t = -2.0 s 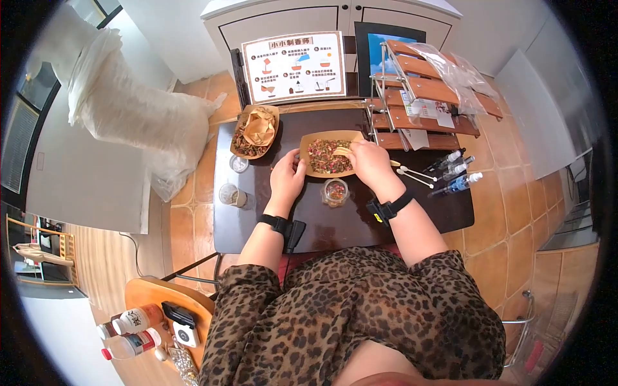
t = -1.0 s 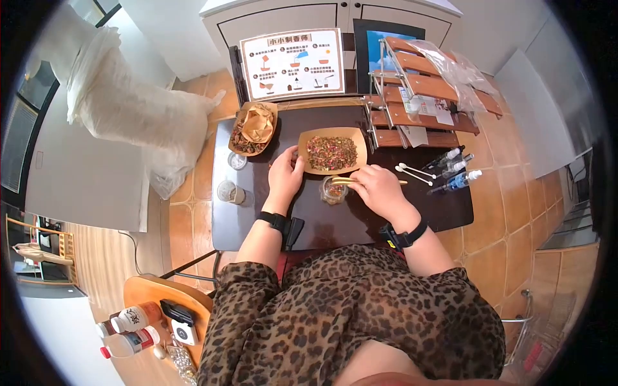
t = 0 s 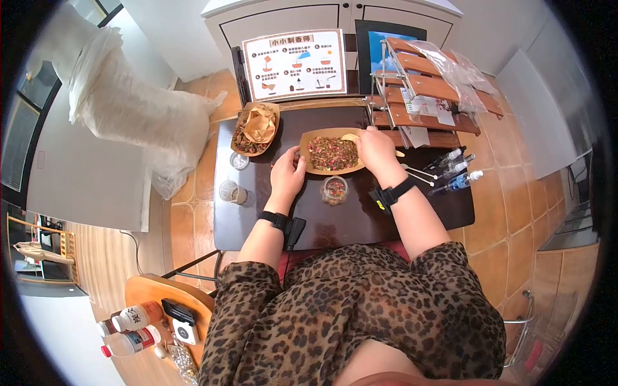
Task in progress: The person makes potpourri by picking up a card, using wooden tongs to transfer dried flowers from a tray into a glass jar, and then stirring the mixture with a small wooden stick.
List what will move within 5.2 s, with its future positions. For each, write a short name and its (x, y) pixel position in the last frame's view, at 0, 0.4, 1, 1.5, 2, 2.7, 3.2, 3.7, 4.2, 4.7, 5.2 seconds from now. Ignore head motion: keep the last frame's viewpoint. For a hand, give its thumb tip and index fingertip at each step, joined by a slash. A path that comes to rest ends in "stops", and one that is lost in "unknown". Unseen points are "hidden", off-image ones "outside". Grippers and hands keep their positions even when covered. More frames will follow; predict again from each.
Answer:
wooden tongs: (361, 141) (349, 146) (355, 150) (354, 153) (369, 153) (363, 177) (354, 149) (356, 144) (360, 165) (360, 183) (370, 150)
right hand: (356, 140)/(363, 142) (343, 145)/(349, 146) (350, 155)/(354, 150) (349, 154)/(352, 152) (365, 154)/(371, 153) (357, 182)/(361, 177) (350, 153)/(354, 150) (353, 143)/(357, 144) (359, 168)/(362, 165) (355, 189)/(356, 184) (366, 151)/(371, 150)

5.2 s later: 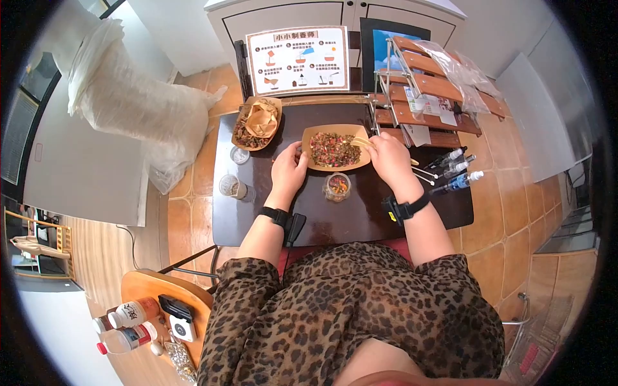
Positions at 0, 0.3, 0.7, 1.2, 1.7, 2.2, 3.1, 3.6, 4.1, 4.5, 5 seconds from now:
wooden tongs: (373, 148) (362, 144) (358, 144) (367, 155) (365, 184) (365, 183) (372, 153) (334, 146) (294, 144) (297, 145) (304, 149)
left hand: (305, 153)/(301, 144) (305, 153)/(302, 144) (305, 153)/(302, 144) (305, 154)/(301, 144) (305, 153)/(302, 144) (305, 154)/(300, 144) (303, 144)/(300, 137) (324, 136)/(334, 134) (297, 141)/(298, 143) (309, 145)/(303, 142) (312, 153)/(308, 145)
right hand: (368, 148)/(373, 147) (359, 144)/(365, 146) (353, 144)/(358, 144) (365, 159)/(369, 157) (358, 189)/(360, 182) (361, 189)/(362, 180) (374, 159)/(372, 156) (337, 163)/(347, 156) (380, 155)/(382, 160) stops

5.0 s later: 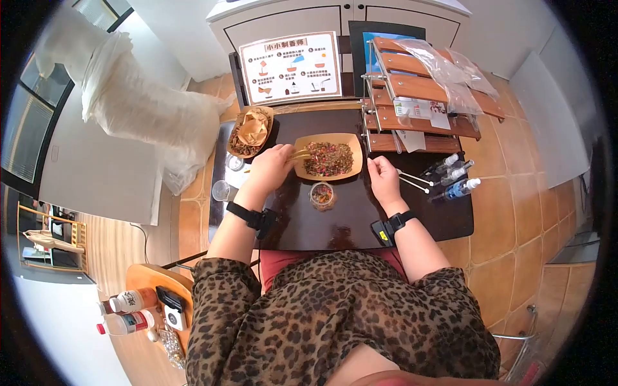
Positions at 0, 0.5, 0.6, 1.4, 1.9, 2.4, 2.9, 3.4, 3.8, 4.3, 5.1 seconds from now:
wooden tongs: (289, 157) (293, 155) (294, 154) (291, 186) (291, 165) (294, 159) (290, 159) (294, 192) (289, 163) (299, 148) (297, 150)
left hand: (296, 161)/(293, 153) (300, 158)/(297, 151) (301, 158)/(297, 152) (301, 191)/(299, 184) (296, 171)/(295, 162) (301, 162)/(300, 154) (296, 161)/(293, 157) (302, 195)/(300, 190) (295, 168)/(292, 160) (307, 153)/(303, 147) (306, 152)/(304, 146)

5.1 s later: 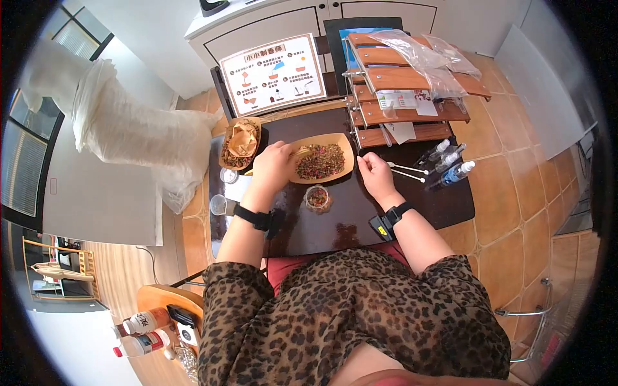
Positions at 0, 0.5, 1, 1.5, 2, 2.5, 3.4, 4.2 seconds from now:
wooden tongs: (288, 156) (287, 184) (287, 187) (279, 163) (283, 165) (284, 174) (277, 165) (285, 161)
left hand: (296, 157)/(294, 152) (294, 186)/(289, 181) (294, 190)/(289, 182) (285, 167)/(280, 163) (289, 165)/(283, 163) (290, 175)/(284, 172) (284, 168)/(280, 164) (292, 162)/(288, 158)

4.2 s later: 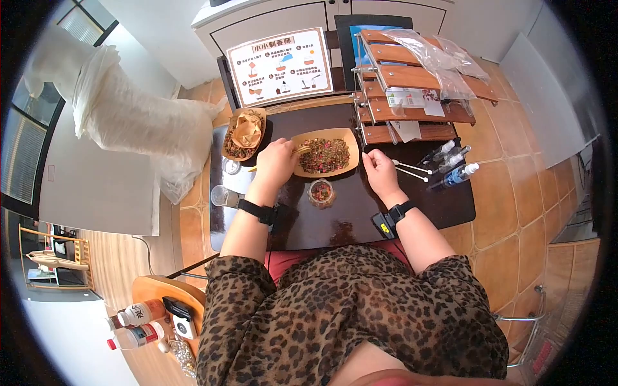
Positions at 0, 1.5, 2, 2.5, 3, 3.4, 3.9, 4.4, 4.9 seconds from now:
wooden tongs: (290, 153) (283, 161) (288, 163) (285, 159) (296, 189) (297, 183) (300, 175) (334, 159) (368, 157)
left hand: (297, 154)/(293, 150) (287, 166)/(284, 161) (293, 166)/(291, 161) (292, 160)/(289, 157) (304, 190)/(300, 185) (304, 186)/(300, 178) (313, 158)/(305, 153) (317, 149)/(317, 152) (284, 150)/(284, 149)

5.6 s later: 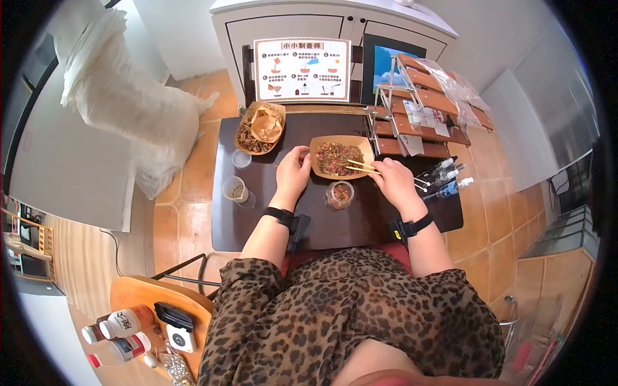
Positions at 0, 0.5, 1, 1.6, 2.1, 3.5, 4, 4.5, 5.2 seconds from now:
wooden tongs: (372, 170) (378, 170) (385, 167) (373, 190) (385, 170) (375, 186) (374, 187) (382, 170) (382, 167)
right hand: (372, 175)/(376, 170) (379, 174)/(384, 174) (385, 170)/(388, 170) (375, 196)/(377, 190) (386, 174)/(390, 171) (376, 191)/(378, 186) (376, 193)/(378, 186) (383, 174)/(388, 172) (384, 167)/(388, 168)

